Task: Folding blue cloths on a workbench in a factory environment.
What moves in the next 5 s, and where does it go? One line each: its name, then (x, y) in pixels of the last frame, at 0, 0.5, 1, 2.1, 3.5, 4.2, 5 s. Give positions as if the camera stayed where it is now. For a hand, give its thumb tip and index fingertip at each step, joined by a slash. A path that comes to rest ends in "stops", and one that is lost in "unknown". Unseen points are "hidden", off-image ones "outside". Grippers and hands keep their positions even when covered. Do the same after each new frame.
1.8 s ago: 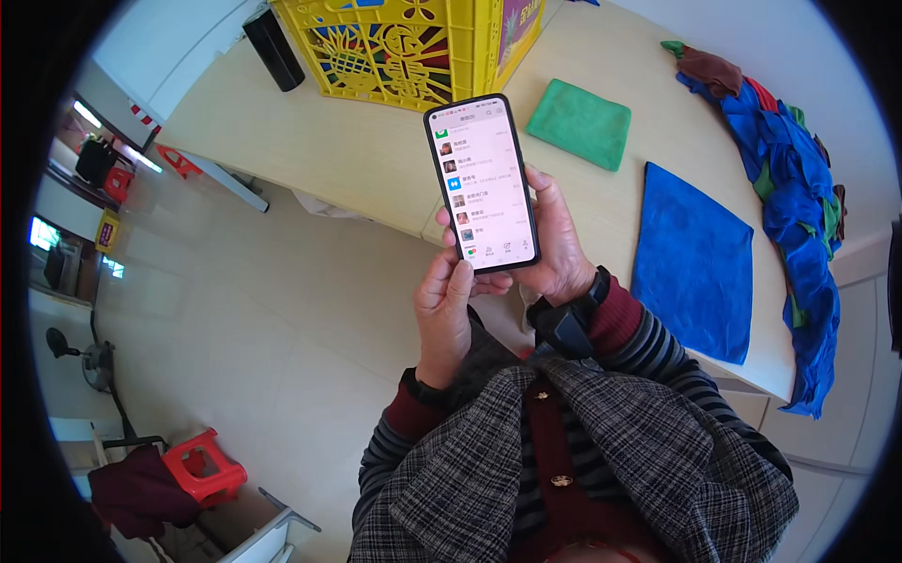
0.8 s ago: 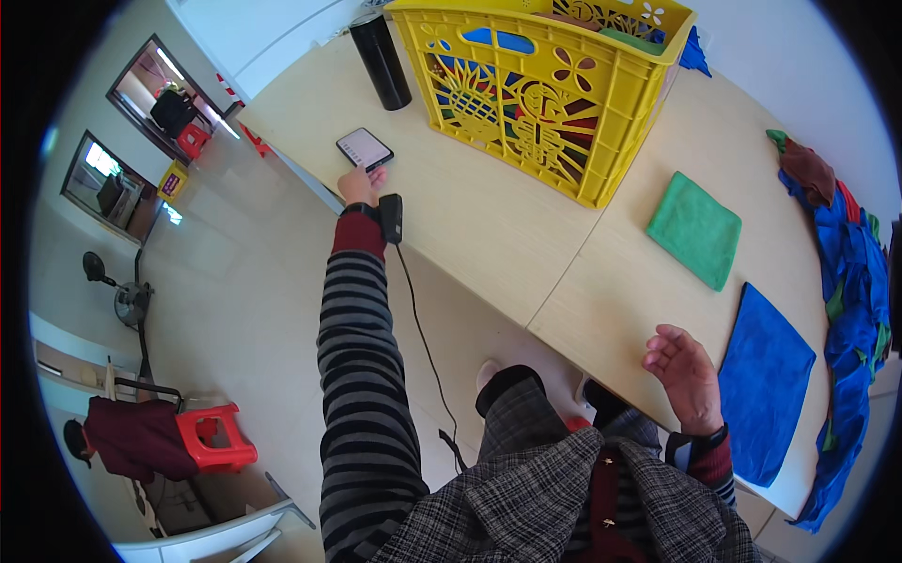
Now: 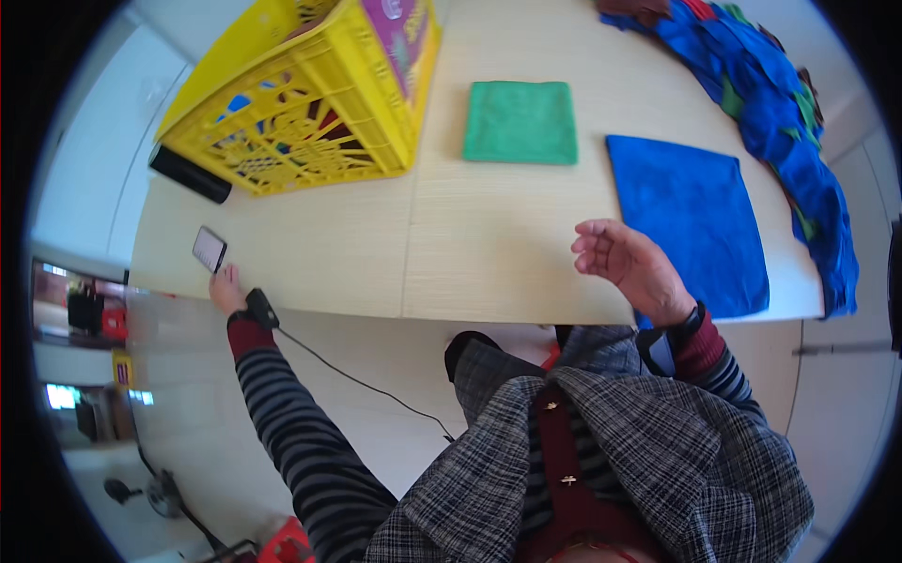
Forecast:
left hand: (231, 267)/(228, 266) (358, 256)/(364, 250) (502, 281)/(503, 282) (576, 279)/(577, 275) (611, 240)/(611, 236) (578, 305)/(578, 306) (548, 304)/(544, 306)
right hand: (620, 225)/(584, 228) (718, 247)/(696, 233) (720, 254)/(699, 243) (747, 265)/(736, 254) (758, 283)/(753, 265) (700, 297)/(695, 281) (695, 294)/(689, 280)

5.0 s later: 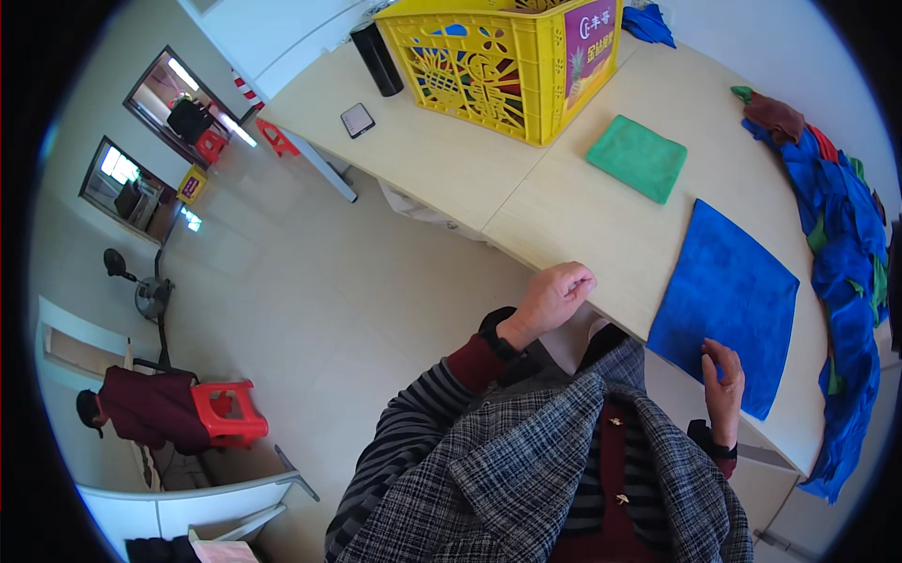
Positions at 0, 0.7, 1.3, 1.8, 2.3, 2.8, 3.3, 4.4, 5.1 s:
black smartphone: (358, 120) (359, 117) (368, 139) (525, 207) (564, 258) (571, 264) (570, 264) (564, 258) (568, 225)
left hand: (590, 282)/(587, 284) (381, 129)/(349, 133) (376, 149)/(358, 161) (538, 251)/(494, 202) (509, 192)/(528, 207) (514, 194)/(535, 216) (511, 191)/(532, 214) (505, 187)/(524, 209) (492, 245)/(511, 262)
right hand: (708, 361)/(709, 345) (702, 332)/(700, 319) (541, 212)/(525, 217) (550, 189)/(511, 195) (610, 230)/(539, 226) (617, 241)/(543, 233) (616, 237)/(542, 231) (608, 232)/(536, 231) (618, 216)/(547, 214)

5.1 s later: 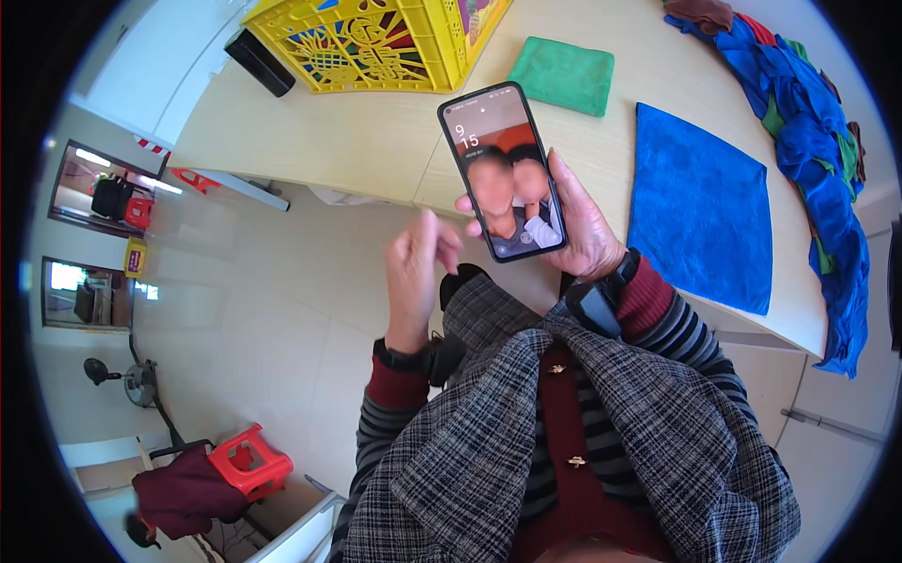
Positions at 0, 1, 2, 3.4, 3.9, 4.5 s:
black smartphone: (503, 172) (432, 148) (287, 136) (266, 113) stops
left hand: (425, 218)/(453, 228) (423, 215)/(439, 198) (290, 160)/(299, 156) (265, 128)/(261, 127) (295, 144)/(298, 138) (431, 196)/(446, 193)
right hand: (558, 144)/(476, 163) (506, 142)/(450, 160) (546, 222)/(543, 220) (549, 232)/(545, 224) (538, 225)/(537, 223) (662, 253)/(656, 258)

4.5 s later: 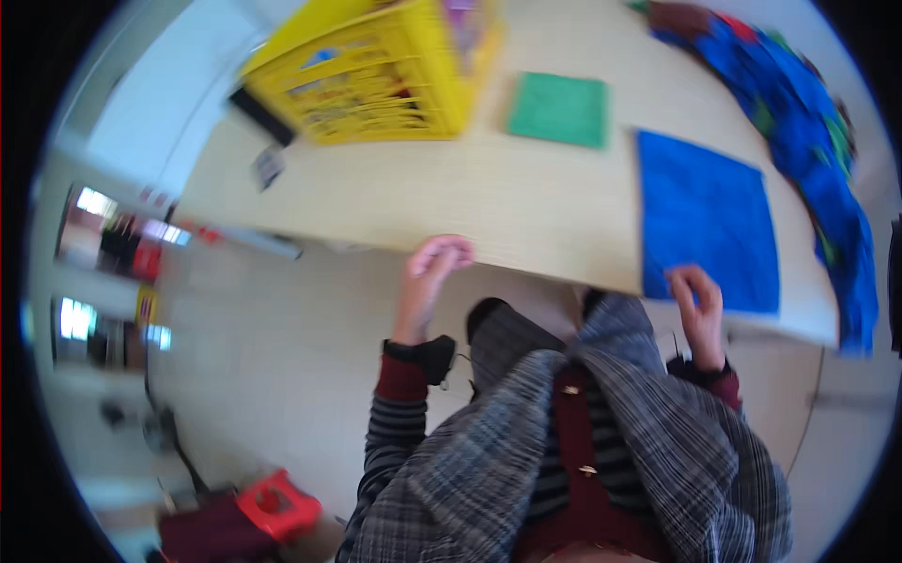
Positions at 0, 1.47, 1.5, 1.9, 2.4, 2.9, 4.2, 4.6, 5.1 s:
left hand: (451, 248)/(465, 244) (653, 252)/(658, 233) (660, 234)/(663, 214) (660, 179)/(656, 146) (675, 214)/(673, 174) (624, 250)/(620, 213) (650, 288)/(655, 273) (661, 276)/(660, 277) (634, 261)/(642, 258)
right hand: (676, 277)/(670, 282) (751, 287)/(760, 250) (750, 269)/(761, 232) (725, 206)/(737, 183) (721, 255)/(742, 220) (750, 293)/(767, 270) (679, 258)/(681, 249) (682, 257)/(681, 246) (672, 272)/(675, 258)

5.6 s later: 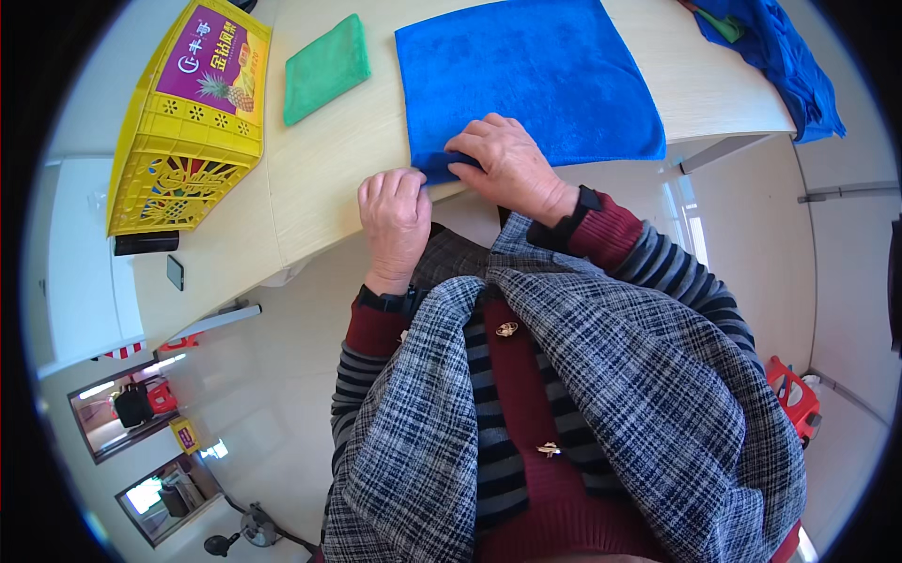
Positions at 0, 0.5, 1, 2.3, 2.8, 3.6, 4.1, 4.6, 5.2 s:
blue folded cloth: (527, 83) (525, 86) (527, 86) (525, 91) (527, 97) (527, 84) (496, 70) outside (512, 72)
left hand: (418, 188)/(421, 178) (419, 190)/(419, 184) (420, 185)/(421, 173) (421, 186)/(424, 172) (451, 201)/(446, 170) (415, 179)/(416, 165) (207, 39)/(207, 38) outside (410, 157)/(411, 150)
right hand: (459, 170)/(452, 149) (458, 182)/(451, 176) (472, 180)/(466, 172) (646, 154)/(644, 142) (648, 155)/(650, 130) (675, 119)/(669, 107) outside unknown

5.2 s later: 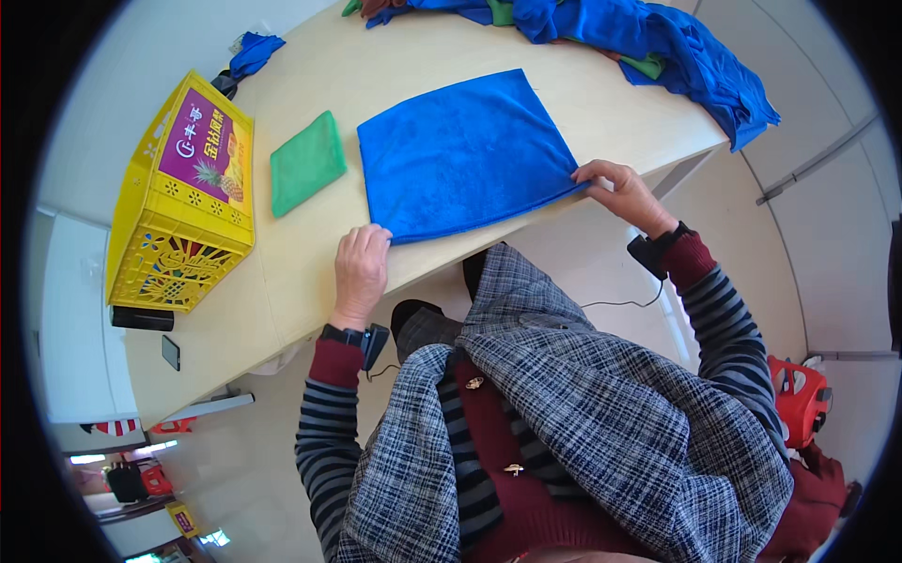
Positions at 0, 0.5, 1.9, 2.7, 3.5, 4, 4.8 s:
left hand: (387, 242)/(387, 235) (391, 259)/(389, 250) (385, 272)/(380, 260) (365, 330)/(366, 316) (413, 211)/(406, 194) (427, 258)/(421, 238) (422, 197)/(410, 164)
right hand: (587, 190)/(580, 185) (582, 335)/(579, 334) (665, 426)/(663, 422) (785, 444)/(774, 452) (554, 168)/(547, 153) (538, 210)/(532, 171) (505, 155)/(501, 117)

